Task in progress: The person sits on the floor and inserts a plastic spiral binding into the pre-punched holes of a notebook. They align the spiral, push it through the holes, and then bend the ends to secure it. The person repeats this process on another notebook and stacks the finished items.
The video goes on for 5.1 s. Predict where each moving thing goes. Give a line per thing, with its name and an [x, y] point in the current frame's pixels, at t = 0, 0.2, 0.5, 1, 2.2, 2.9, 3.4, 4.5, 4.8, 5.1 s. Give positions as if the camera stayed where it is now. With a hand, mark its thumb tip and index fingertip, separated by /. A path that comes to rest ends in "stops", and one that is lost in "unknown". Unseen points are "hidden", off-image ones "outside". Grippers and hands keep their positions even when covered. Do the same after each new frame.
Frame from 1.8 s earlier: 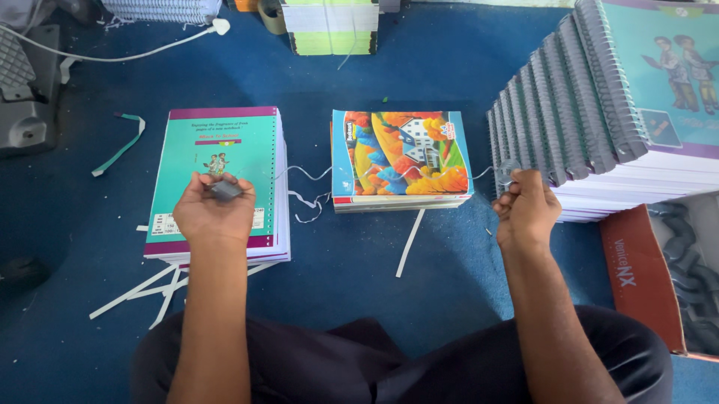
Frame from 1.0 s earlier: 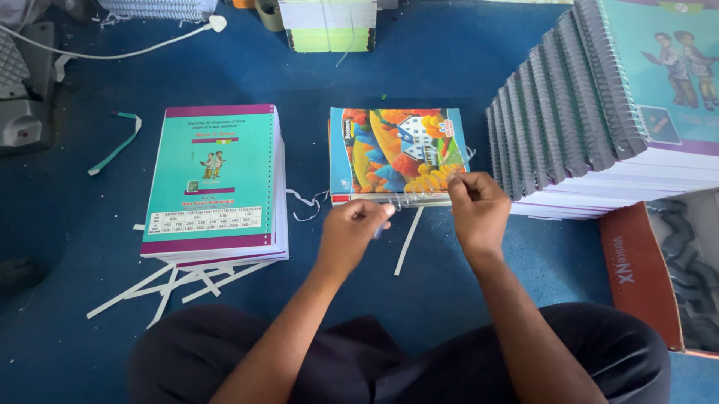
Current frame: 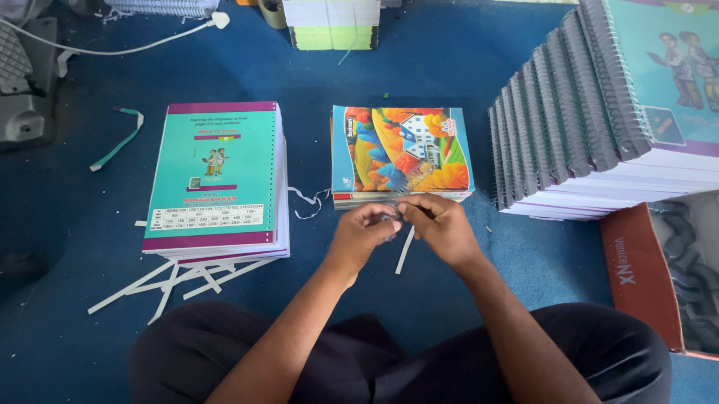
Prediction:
clear plastic spiral coil: [404, 193] [397, 193] [399, 191] [410, 185] [412, 185] [413, 187] [373, 168] [320, 181] [307, 183] [305, 184]
left hand: [397, 226]/[398, 216] [397, 227]/[396, 216] [400, 220]/[378, 204] [385, 207]/[390, 208] [384, 207]/[389, 209] [362, 196]/[370, 199] [241, 166]/[245, 173] [97, 207]/[100, 202] [85, 211]/[86, 203] [76, 215]/[79, 204]
right hand: [403, 209]/[398, 204] [404, 211]/[399, 210] [403, 208]/[405, 206] [411, 202]/[409, 200] [417, 197]/[416, 196] [444, 185]/[440, 184] [488, 168]/[476, 171] [522, 164]/[514, 169] [528, 162]/[521, 166] [528, 160]/[520, 166]

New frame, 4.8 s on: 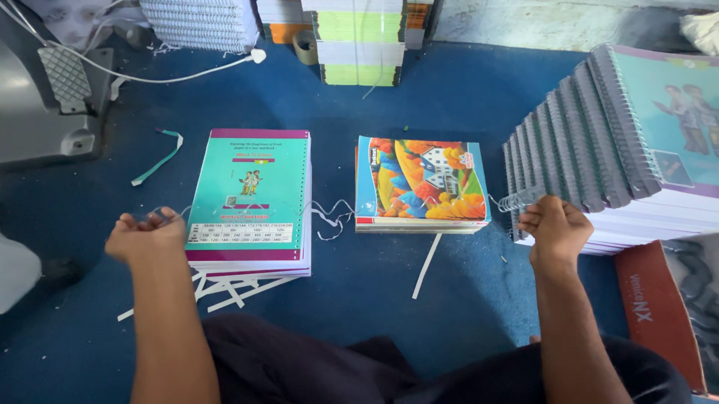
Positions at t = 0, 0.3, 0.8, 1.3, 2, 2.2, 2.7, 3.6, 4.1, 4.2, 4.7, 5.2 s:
clear plastic spiral coil: [331, 209] [329, 210] [406, 190] [430, 223] [405, 239] [410, 236] [415, 255] [413, 272] [415, 274] [415, 271] [409, 276] [409, 276]
left hand: [121, 226]/[124, 219] [114, 230]/[118, 219] [318, 190]/[322, 189] [390, 228]/[396, 232] [402, 239]/[404, 229] [401, 247]/[401, 232] [394, 251]/[404, 251] [396, 278]/[396, 261] [393, 254]/[394, 252] [388, 242]/[389, 237] [323, 235]/[319, 216] [296, 276]/[317, 234]
right hand: [545, 198]/[538, 202] [545, 196]/[538, 202] [509, 198]/[500, 201] [463, 211]/[458, 215] [411, 248]/[412, 247] [419, 241]/[420, 248] [441, 236]/[439, 242] [427, 278]/[428, 275] [429, 270]/[438, 255] [431, 266]/[436, 256] [430, 258]/[438, 248] [435, 257]/[443, 247]

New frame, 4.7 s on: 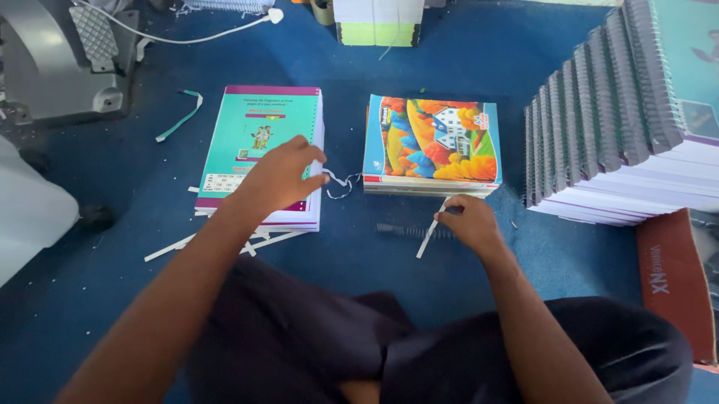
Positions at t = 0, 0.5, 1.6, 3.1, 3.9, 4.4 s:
teal punched notebook: [263, 146] [263, 146] [253, 142] [318, 113] [349, 165] [407, 154]
left hand: [326, 181]/[322, 162] [300, 222]/[321, 182] [282, 194]/[278, 146] [270, 136]/[284, 140] [255, 121]/[302, 141] [337, 148]/[347, 143]
right hand: [437, 217]/[447, 208] [442, 217]/[452, 208] [380, 173]/[375, 170] [342, 111]/[341, 109] [420, 180]/[392, 155] [474, 173]/[442, 145]

